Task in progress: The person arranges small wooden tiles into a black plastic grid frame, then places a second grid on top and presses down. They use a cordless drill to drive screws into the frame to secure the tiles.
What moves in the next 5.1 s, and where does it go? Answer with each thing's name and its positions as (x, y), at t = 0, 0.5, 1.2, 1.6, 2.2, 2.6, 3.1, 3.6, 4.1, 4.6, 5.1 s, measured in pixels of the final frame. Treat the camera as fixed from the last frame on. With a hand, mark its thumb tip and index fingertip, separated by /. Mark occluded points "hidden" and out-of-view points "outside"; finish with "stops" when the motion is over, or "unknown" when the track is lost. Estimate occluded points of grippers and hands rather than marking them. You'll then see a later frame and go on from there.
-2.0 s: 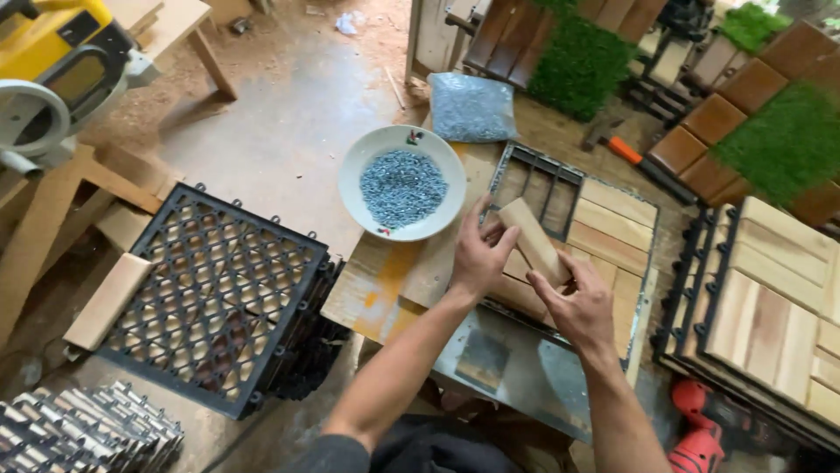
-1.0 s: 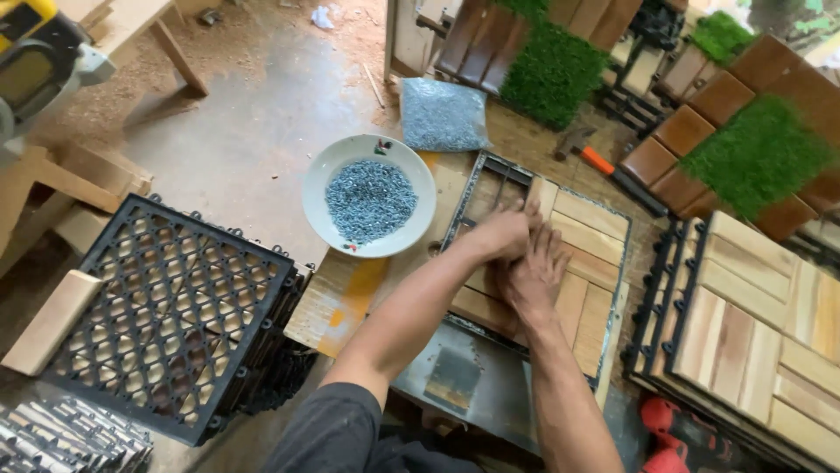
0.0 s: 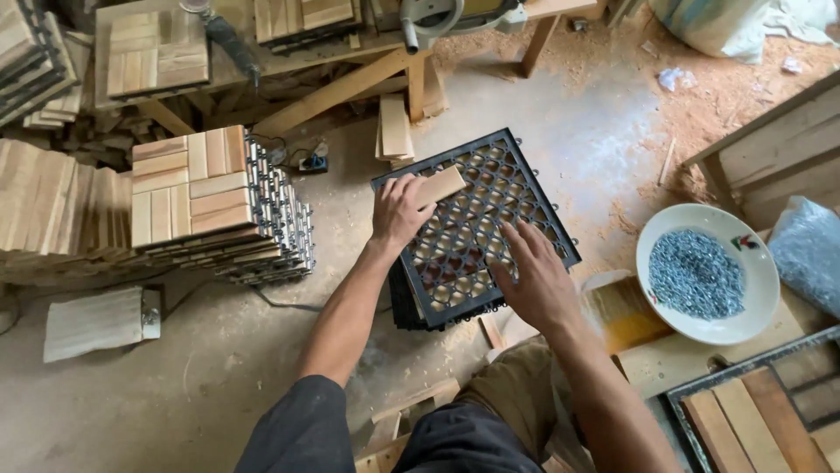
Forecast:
light brown wooden slat: (430, 191) (662, 326) outside outside outside stops
tan wooden slat: hidden hidden hidden hidden hidden hidden hidden hidden (466, 337) (479, 288) (627, 309)
black plastic grid frame: (475, 226) (475, 226) (475, 226) (475, 226) (475, 226) (475, 226) (485, 220) (481, 222) (489, 209) (468, 219) (452, 219)
left hand: (435, 206)/(424, 180) (663, 331)/(667, 291) (815, 400)/outside (832, 421)/(836, 397) (660, 395)/(680, 364) (450, 305)/(439, 277) (414, 298)/(399, 262) (453, 289)/(452, 288) (442, 344)/(452, 328) (455, 297)/(466, 278) (584, 281)/(581, 254)
right hand: (497, 265)/(505, 224) (651, 369)/(693, 341) (807, 396)/(839, 405) (749, 410)/(836, 391) (788, 385)/(822, 378) (490, 319)/(472, 260) (511, 300)/(486, 252) (509, 283)/(486, 252) (520, 272)/(491, 239) (522, 303)/(499, 244) (619, 333)/(659, 304)

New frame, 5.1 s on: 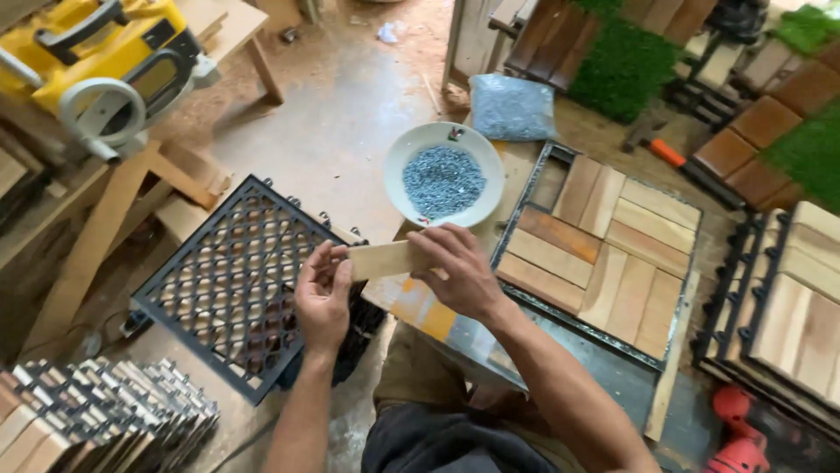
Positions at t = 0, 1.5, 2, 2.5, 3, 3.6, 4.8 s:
tan wooden slat: (385, 259) (561, 174) stops
left hand: (346, 263)/(330, 244) (556, 170)/(559, 145) (560, 186)/(563, 146) (567, 192)/(561, 176) (578, 270)/(555, 215) (568, 264)/(541, 214) (597, 275)/(569, 213)
right hand: (409, 274)/(406, 235) (563, 202)/(575, 184) (526, 197)/(559, 185) (516, 234)/(547, 211) (593, 278)/(620, 259) (623, 269)/(671, 261) (574, 186)/(580, 164)

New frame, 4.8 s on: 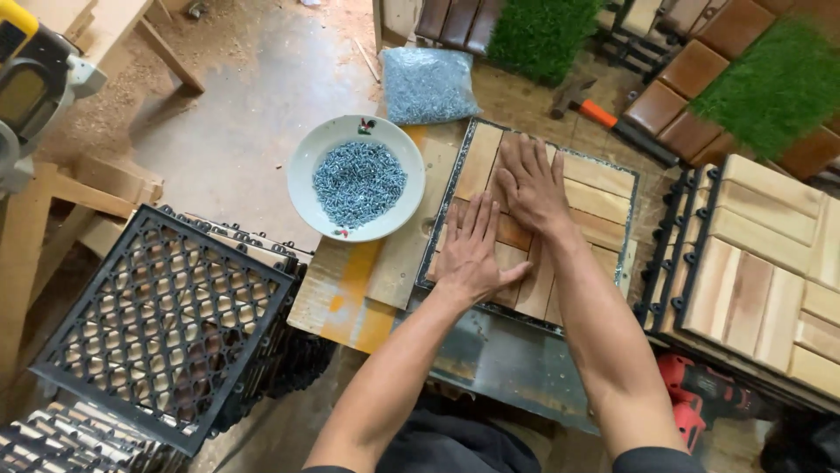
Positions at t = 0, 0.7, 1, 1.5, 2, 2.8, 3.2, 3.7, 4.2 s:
black plastic grid frame: (167, 325) (167, 325) (167, 325) (167, 325) (167, 325) (140, 313) (111, 215) (490, 236) (541, 218)
left hand: (531, 267)/(496, 204) (519, 341)/(523, 258) (552, 354)/(558, 271) (551, 360)/(550, 297) (513, 330)/(502, 274) (183, 387)/(145, 362) (91, 395)/(97, 373) (338, 282)/(371, 278) (499, 335)/(501, 290)
right hand: (500, 172)/(506, 144) (515, 301)/(548, 260) (557, 271)/(582, 250) (567, 335)/(584, 293) (558, 339)/(598, 305) (441, 345)/(452, 287) (441, 343)/(455, 272) (604, 345)/(604, 321) (561, 373)/(581, 340)

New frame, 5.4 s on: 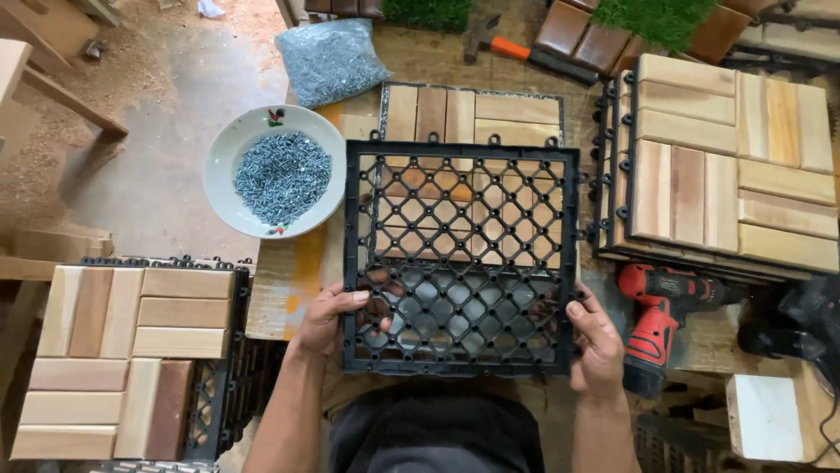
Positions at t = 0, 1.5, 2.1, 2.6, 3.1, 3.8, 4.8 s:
black plastic grid frame: (459, 258) (470, 211) (475, 163) (472, 168) (473, 170) stops
left hand: (366, 297)/(387, 281) (340, 281)/(387, 234) (410, 196)/(381, 189) (411, 189)/(375, 191) (409, 187)/(389, 171) stops
right hand: (575, 306)/(573, 279) (607, 286)/(613, 258) (552, 252)/(570, 234) (553, 243)/(573, 229) (559, 241)/(574, 228) (556, 242)/(571, 231) (559, 239)/(573, 225)

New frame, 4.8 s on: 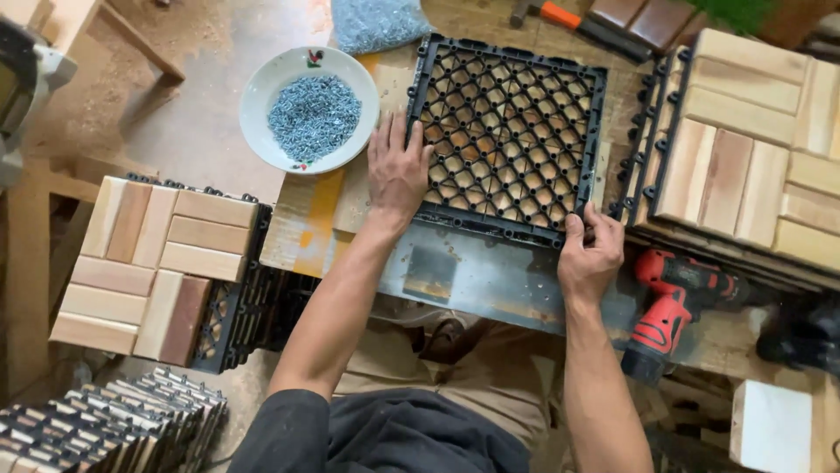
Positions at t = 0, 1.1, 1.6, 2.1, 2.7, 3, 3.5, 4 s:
left hand: (433, 144)/(418, 124) (486, 180)/(465, 131) (452, 153)/(452, 115) (452, 161)/(446, 118) (428, 138)/(427, 106) (392, 183)/(388, 173) stops
right hand: (575, 216)/(592, 203) (495, 165)/(518, 132) (495, 166)/(520, 135) (494, 170)/(515, 135) (491, 172)/(513, 140) (488, 164)/(510, 133) (385, 171)/(393, 133) (388, 166)/(394, 132)

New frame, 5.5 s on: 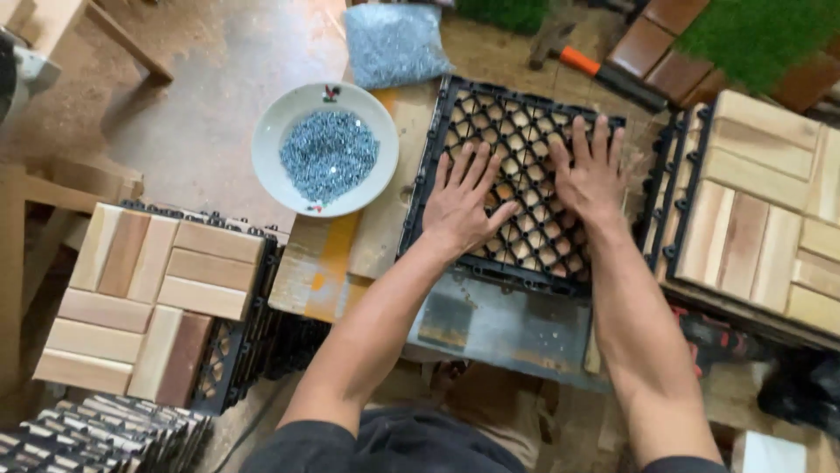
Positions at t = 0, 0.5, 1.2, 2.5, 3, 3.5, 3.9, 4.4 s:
left hand: (516, 207)/(500, 152) (511, 195)/(495, 151) (489, 172)/(487, 142) unknown
right hand: (555, 153)/(579, 118) (570, 136)/(620, 82) (510, 193)/(533, 159) (512, 186)/(539, 158) (522, 188)/(548, 157) stops

